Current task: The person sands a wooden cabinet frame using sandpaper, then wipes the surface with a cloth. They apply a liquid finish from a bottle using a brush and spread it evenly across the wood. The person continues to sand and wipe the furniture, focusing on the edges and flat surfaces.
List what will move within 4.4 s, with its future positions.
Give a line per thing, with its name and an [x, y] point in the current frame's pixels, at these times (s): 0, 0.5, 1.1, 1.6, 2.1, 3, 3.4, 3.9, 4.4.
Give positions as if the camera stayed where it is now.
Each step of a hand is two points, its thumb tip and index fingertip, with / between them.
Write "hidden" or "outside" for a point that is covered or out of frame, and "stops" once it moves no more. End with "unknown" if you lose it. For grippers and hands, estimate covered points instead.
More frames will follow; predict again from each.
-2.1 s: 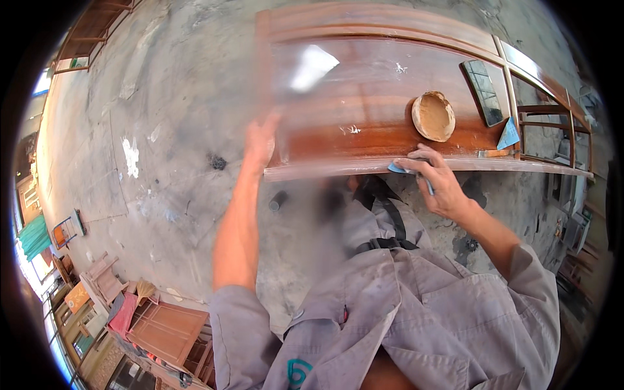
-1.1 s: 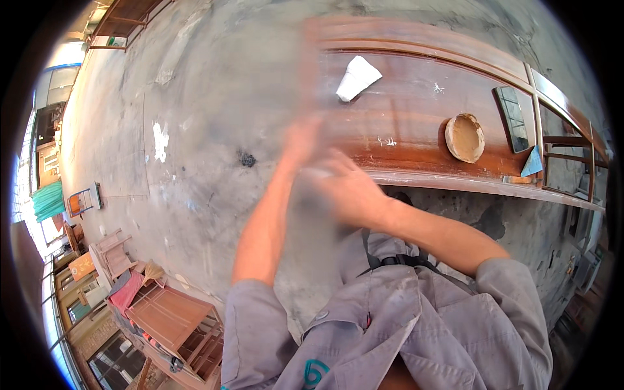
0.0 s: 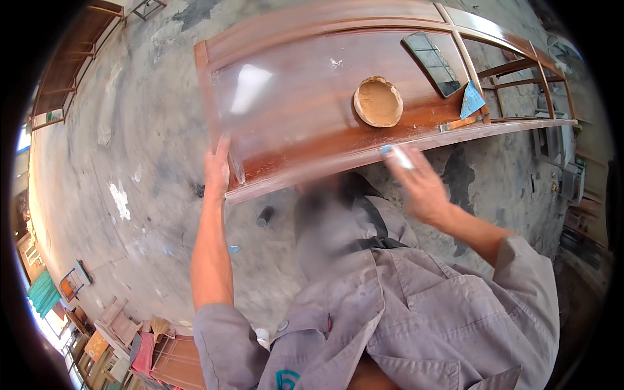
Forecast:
blue sandpaper piece: [392, 154] [351, 171] [382, 156] [279, 187] [366, 161] [381, 144] [452, 138] [468, 130] [530, 131]
left hand: [226, 135]/[231, 137] [220, 136]/[224, 137] [226, 131]/[230, 136] [227, 130]/[232, 136] [229, 129]/[232, 133] [229, 130]/[234, 133] [220, 129]/[227, 128] [208, 135]/[214, 132] [203, 138]/[208, 135]
right hand: [397, 185]/[385, 156] [367, 196]/[352, 165] [364, 189]/[367, 159] [298, 212]/[287, 186] [360, 191]/[359, 163] [365, 173]/[369, 146] [427, 154]/[439, 134] [463, 146]/[471, 128] [517, 127]/[520, 123]

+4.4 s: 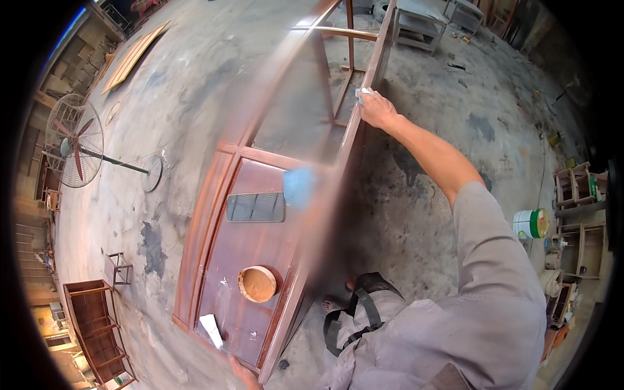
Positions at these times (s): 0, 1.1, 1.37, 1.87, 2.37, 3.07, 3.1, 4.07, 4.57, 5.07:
blue sandpaper piece: [363, 95] [349, 118] [320, 278] [306, 325] [295, 358] [308, 331] [313, 328] [347, 302] [445, 236] hidden
black smartphone: [255, 208] [255, 208] [255, 208] [255, 208] [242, 205] [346, 294] [361, 294] [484, 321] [505, 296] [530, 248]
left hand: [229, 360]/[232, 353] [229, 365]/[233, 360] [233, 361]/[238, 359] [300, 354]/[296, 343] [301, 374]/[298, 368] [302, 346]/[303, 340] [307, 343]/[308, 337] [351, 313]/[347, 312] [449, 239]/[446, 240] [461, 253]/[454, 252]
right hand: [354, 111]/[352, 103] [355, 142]/[343, 125] [337, 281]/[320, 278] [307, 345]/[296, 343] [265, 220]/[252, 179] [342, 305]/[340, 300] [359, 307]/[356, 302] [478, 320]/[472, 325] [502, 292]/[496, 299] [525, 246]/[523, 255]

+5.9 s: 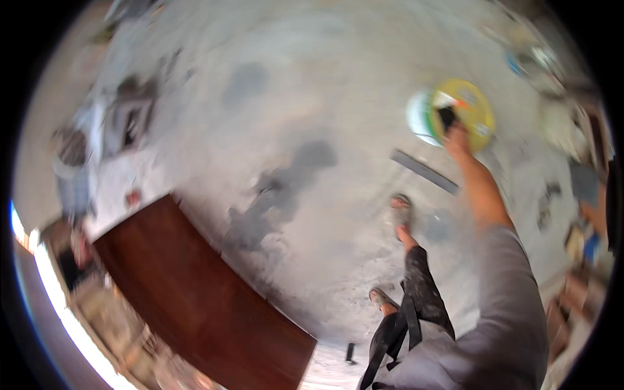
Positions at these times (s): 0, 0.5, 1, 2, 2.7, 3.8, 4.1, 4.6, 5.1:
blue sandpaper piece: hidden hidden [298, 379] outside outside stops
blue sandpaper piece: outside outside outside outside outside outside outside outside [332, 380]
black smartphone: [449, 120] [436, 144] stops
left hand: [334, 373]/[332, 375] [396, 374]/[396, 374] outside outside outside outside outside outside [334, 373]/[339, 371]
right hand: [449, 128]/[453, 122] [396, 209]/[399, 205] [289, 385]/[295, 377] outside outside outside outside outside outside

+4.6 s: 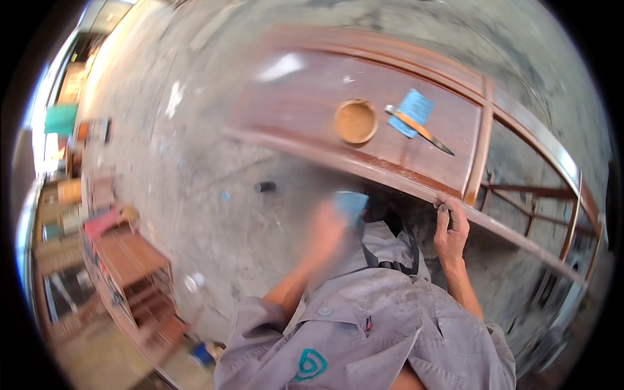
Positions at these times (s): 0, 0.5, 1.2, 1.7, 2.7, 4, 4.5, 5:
blue sandpaper piece: [349, 207] [308, 300] [229, 241] [210, 208] [231, 68] [407, 34] [395, 77] [395, 77]
left hand: [337, 215]/[332, 209] [312, 305]/[310, 306] [228, 243]/[230, 245] [209, 210]/[210, 209] [226, 67]/[228, 67] [418, 34]/[423, 37] [434, 93]/[437, 106] [455, 167]/[456, 189]
right hand: [443, 209]/[441, 196] [305, 177]/[292, 158] [287, 139]/[285, 127] [259, 133]/[260, 111] [266, 133]/[287, 111] [349, 57]/[362, 63] [361, 78]/[371, 88] [341, 77]/[335, 89]

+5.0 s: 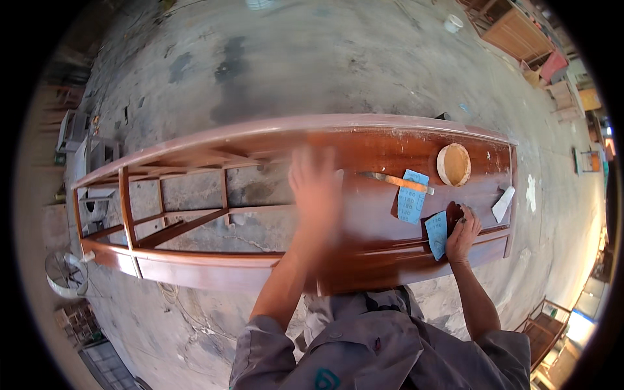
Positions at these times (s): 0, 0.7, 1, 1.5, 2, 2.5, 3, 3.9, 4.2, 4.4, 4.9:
left hand: [337, 174]/[331, 149] [334, 167]/[331, 143] [331, 170]/[323, 144] [324, 167]/[323, 151] [326, 167]/[315, 154] [323, 162]/[310, 159] stops
right hand: [461, 220]/[464, 205] [464, 217]/[467, 206] [468, 173]/[466, 163] [461, 172]/[459, 162] [461, 162]/[461, 159] [344, 140]/[343, 137] [348, 166]/[338, 140] [348, 170]/[336, 138] [338, 173]/[340, 141] [332, 173]/[340, 144] [335, 176]/[339, 139]

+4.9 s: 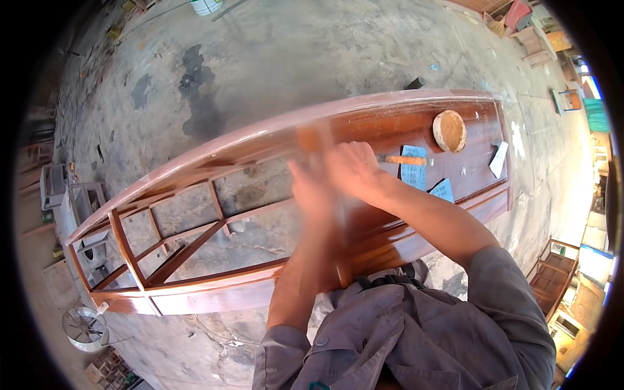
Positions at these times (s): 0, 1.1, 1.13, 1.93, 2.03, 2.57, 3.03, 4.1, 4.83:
left hand: [315, 154]/[301, 155] [314, 153]/[302, 154] [314, 154]/[301, 154] [312, 156]/[304, 154] [312, 156]/[304, 154] [311, 156]/[302, 154] [309, 153]/[302, 150] [324, 213]/[307, 211] [313, 224]/[295, 218]
right hand: [333, 165]/[329, 127] [347, 160]/[342, 123] [346, 159]/[340, 122] [337, 173]/[329, 135] [341, 177]/[331, 139] [350, 221]/[340, 190] [417, 258]/[419, 263] [441, 278]/[436, 278] [444, 288]/[439, 287]

